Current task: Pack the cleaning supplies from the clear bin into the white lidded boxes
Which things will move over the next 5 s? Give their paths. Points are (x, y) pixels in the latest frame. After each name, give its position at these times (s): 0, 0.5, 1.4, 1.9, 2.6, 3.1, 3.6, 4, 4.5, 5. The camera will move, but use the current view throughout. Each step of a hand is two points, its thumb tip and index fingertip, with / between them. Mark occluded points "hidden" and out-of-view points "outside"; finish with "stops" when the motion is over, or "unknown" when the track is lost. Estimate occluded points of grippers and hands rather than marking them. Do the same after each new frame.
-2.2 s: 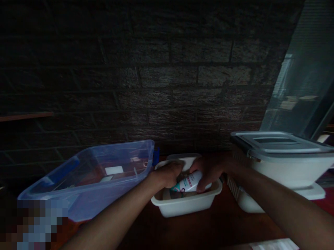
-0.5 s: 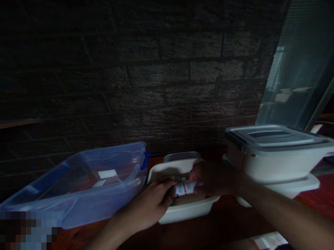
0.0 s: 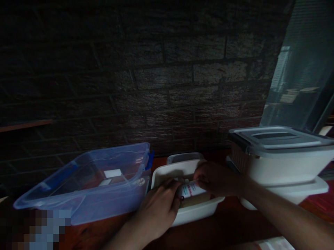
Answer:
white disinfectant bottle with teal label: (192, 190) (189, 190) (181, 193) (187, 185) stops
white trigger spray head with tube: hidden hidden (101, 180) (130, 156) (183, 141) (185, 146) (181, 147) stops
left hand: (180, 195)/(185, 184) (180, 197)/(186, 192) (122, 173)/(125, 172) (91, 143)/(93, 133) (146, 128)/(146, 123) (185, 146)/(186, 143) (179, 142)/(179, 148) (179, 142)/(177, 151) (180, 143)/(183, 146) (179, 144)/(183, 143)
right hand: (198, 182)/(197, 183) (194, 187)/(192, 190) (193, 187)/(190, 183) (180, 156)/(178, 152) (185, 145)/(185, 137) (187, 151)/(185, 145) (192, 152)/(190, 136) (191, 154)/(187, 143) (189, 152)/(187, 138) (187, 155)/(183, 147)

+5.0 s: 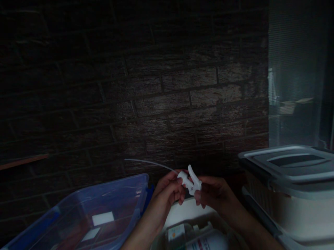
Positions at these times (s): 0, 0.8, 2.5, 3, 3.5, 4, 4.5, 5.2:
white trigger spray head with tube: (186, 181) (192, 177) (211, 177) (209, 173) (206, 173) (207, 171) (202, 174) (204, 173)
left hand: (183, 178)/(188, 175) (182, 175)/(185, 172) (166, 169)/(169, 174) (167, 170)/(169, 171) (165, 169)/(169, 168) (158, 168)/(163, 166) (143, 168)/(149, 166) (150, 167)/(141, 156)
right hand: (194, 195)/(188, 182) (199, 181)/(195, 180) (219, 167)/(214, 165) (215, 169)/(213, 163) unknown

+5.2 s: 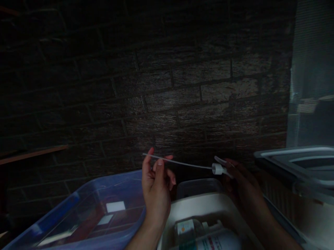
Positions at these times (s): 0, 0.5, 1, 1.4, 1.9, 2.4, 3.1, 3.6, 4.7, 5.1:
white trigger spray head with tube: (218, 169) (218, 169) (213, 172) (208, 175) (210, 171) (215, 173) (215, 170) (206, 173) (205, 180) (205, 182)
left hand: (163, 160)/(153, 149) (171, 162)/(175, 158) (183, 164)/(188, 163) (195, 172)/(196, 170) (191, 172)/(190, 168) (188, 174)/(189, 169) (179, 168)/(188, 166) (191, 169)/(195, 168) (205, 183)/(202, 174) (208, 188)/(202, 173)
right hand: (229, 164)/(227, 161) (228, 164)/(226, 161) (222, 170)/(219, 160) (217, 174)/(214, 162) (219, 176)/(216, 166) (224, 179)/(224, 170) (226, 173)/(222, 164) (215, 178)/(210, 172) (211, 183)/(209, 191) (213, 182)/(213, 196)

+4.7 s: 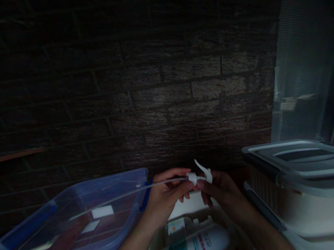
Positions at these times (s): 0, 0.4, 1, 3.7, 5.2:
white trigger spray head with tube: (194, 178) (194, 181) (206, 172) (212, 214) (209, 210)
left hand: (194, 182)/(191, 173) (196, 187)/(191, 172) (146, 166)/(149, 163) (167, 229)/(177, 227) (183, 198)/(186, 198)
right hand: (199, 182)/(197, 190) (201, 180)/(202, 194) (213, 165)/(209, 174) (217, 207)/(217, 203) (206, 191)/(203, 196)

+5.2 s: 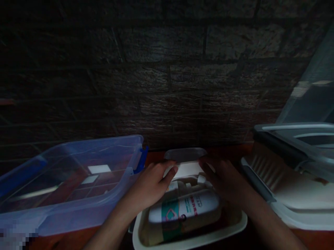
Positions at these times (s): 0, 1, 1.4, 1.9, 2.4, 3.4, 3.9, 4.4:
right hand: (202, 163)/(197, 167) (204, 162)/(199, 166) (205, 162)/(197, 162) (207, 162)/(198, 162) (208, 163)/(200, 163) stops

